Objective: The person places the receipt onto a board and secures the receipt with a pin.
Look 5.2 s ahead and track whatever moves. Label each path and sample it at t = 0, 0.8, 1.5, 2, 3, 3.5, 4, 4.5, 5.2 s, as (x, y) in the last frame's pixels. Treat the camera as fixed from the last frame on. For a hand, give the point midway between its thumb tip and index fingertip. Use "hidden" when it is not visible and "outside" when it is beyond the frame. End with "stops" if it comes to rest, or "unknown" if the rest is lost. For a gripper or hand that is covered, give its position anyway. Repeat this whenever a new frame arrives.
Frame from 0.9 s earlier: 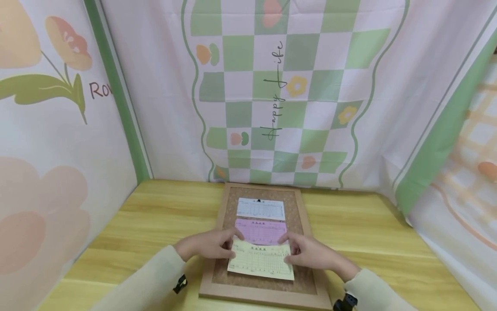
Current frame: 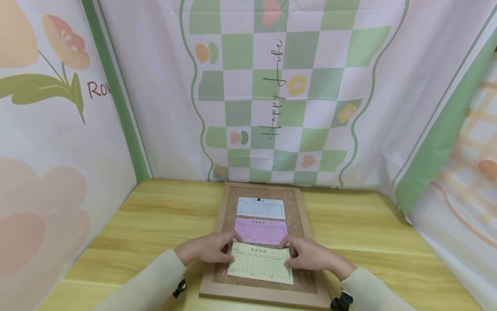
small white push pin: hidden hidden hidden hidden (344, 264) (343, 263) (342, 263) (332, 258) (306, 250)
left hand: (249, 251) (246, 257) stops
right hand: (291, 256) (291, 256) (295, 255) (310, 247) (351, 259) (354, 263) (354, 264) (342, 258) (316, 248)

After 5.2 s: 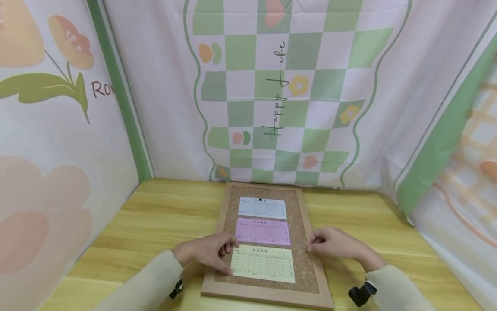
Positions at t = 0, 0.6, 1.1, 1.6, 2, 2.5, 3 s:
small white push pin: (308, 250) (279, 242) (264, 244) (259, 245) stops
right hand: (318, 248) (290, 242) (274, 243) (269, 244) (269, 245) stops

